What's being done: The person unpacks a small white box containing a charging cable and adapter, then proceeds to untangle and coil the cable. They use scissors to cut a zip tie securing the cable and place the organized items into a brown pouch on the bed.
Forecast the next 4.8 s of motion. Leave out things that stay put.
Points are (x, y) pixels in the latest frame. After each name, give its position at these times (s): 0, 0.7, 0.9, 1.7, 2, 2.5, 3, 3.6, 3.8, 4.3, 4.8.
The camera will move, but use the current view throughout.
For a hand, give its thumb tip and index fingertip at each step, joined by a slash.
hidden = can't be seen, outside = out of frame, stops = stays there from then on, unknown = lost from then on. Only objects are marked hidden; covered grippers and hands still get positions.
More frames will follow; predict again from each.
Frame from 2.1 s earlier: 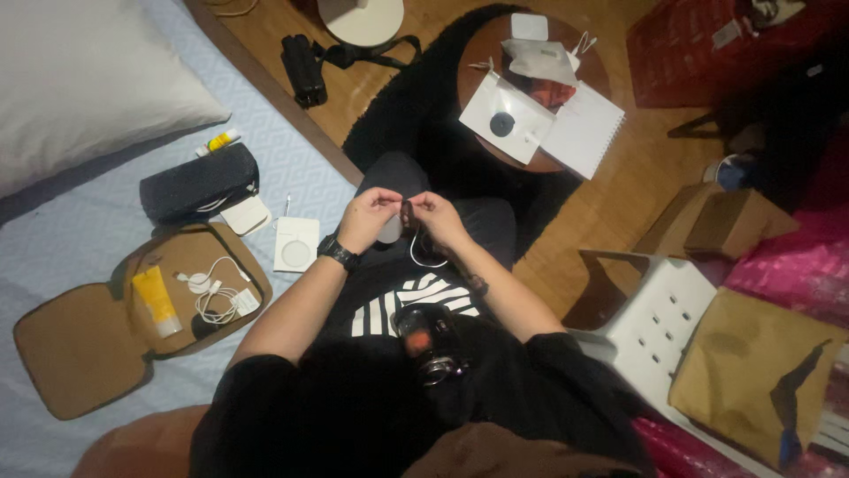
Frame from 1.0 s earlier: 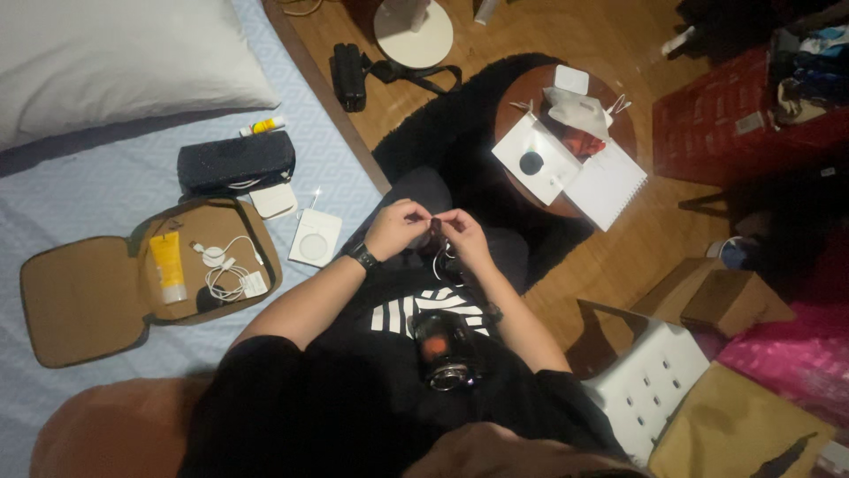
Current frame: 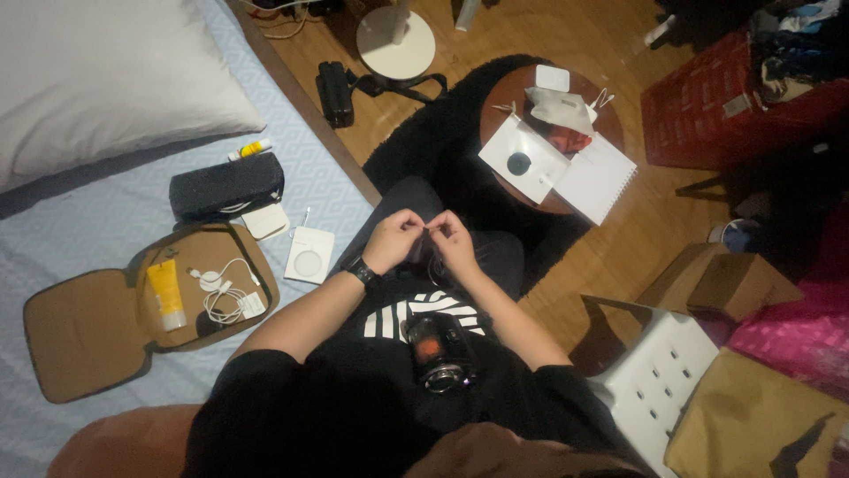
white charging cable with round puck: (427, 252) (427, 252) (429, 252) (426, 245) (426, 246) (430, 245) (410, 263) (385, 261) (384, 255) (389, 249) (418, 236)
left hand: (419, 228)/(420, 227) (419, 226)/(421, 221) (421, 231)/(421, 228) (419, 224)/(417, 221) (418, 229)/(419, 225) (419, 215)/(416, 212) (399, 235)/(402, 236) (380, 238)/(384, 238) (382, 225)/(390, 232) (398, 230)/(400, 226) (420, 215)/(422, 213)
right hand: (431, 232)/(433, 228) (429, 230)/(432, 226) (431, 229)/(433, 226) (426, 224)/(426, 221) (426, 222)/(423, 223) (428, 214)/(427, 212) (413, 239)/(413, 233) (385, 237)/(384, 232) (380, 234)/(378, 227) (401, 227)/(400, 220) (429, 222)/(434, 212)

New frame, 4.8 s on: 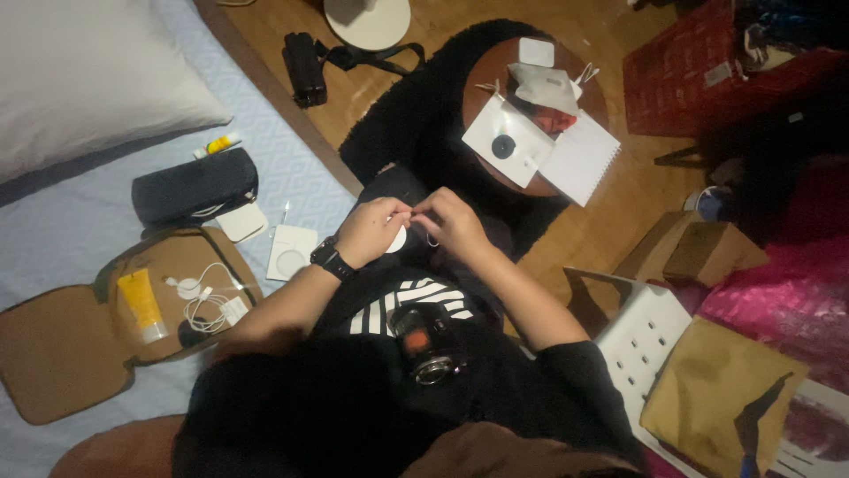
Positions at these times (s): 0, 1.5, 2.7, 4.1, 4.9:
white charging cable with round puck: (406, 235) (420, 220) (435, 238) (404, 188) (413, 209)
left hand: (407, 213)/(409, 211) (403, 201)/(401, 202) (419, 206)/(419, 208) (390, 160)/(386, 160) (406, 175)/(403, 180)
right hand: (417, 221)/(421, 210) (439, 219)/(434, 215) (430, 212)/(435, 206) (410, 220)/(413, 186) (417, 181)/(428, 177)

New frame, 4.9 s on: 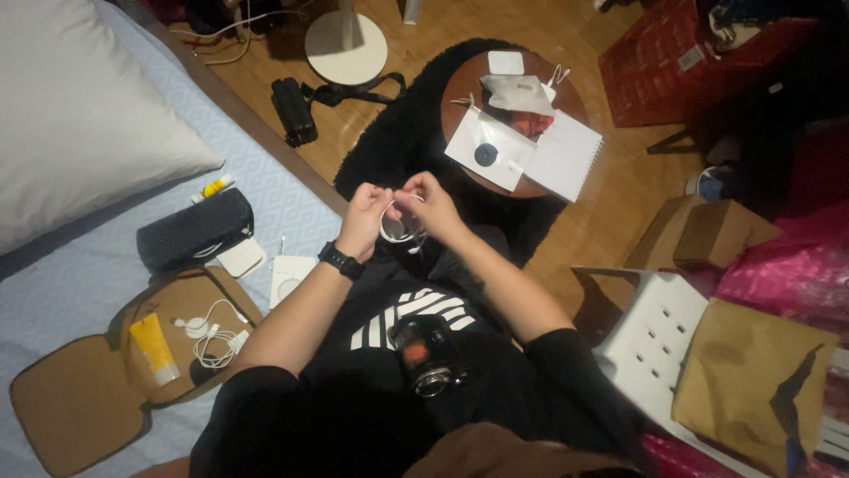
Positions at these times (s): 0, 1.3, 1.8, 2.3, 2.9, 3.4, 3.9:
white charging cable with round puck: (399, 223) (390, 218) (394, 247) (396, 244) (400, 229) (395, 245) (383, 251)
left hand: (389, 192)/(387, 197) (372, 199)/(373, 194) (381, 227)/(383, 223) (382, 227)/(383, 222) (404, 229)/(395, 214) (392, 240)/(390, 230) (379, 237)/(376, 228)
right hand: (398, 195)/(409, 191) (410, 209)/(407, 186) (406, 218)/(403, 223) (411, 226)/(410, 225) (411, 222)/(406, 214) (394, 230)/(395, 224) (394, 238)/(394, 234)

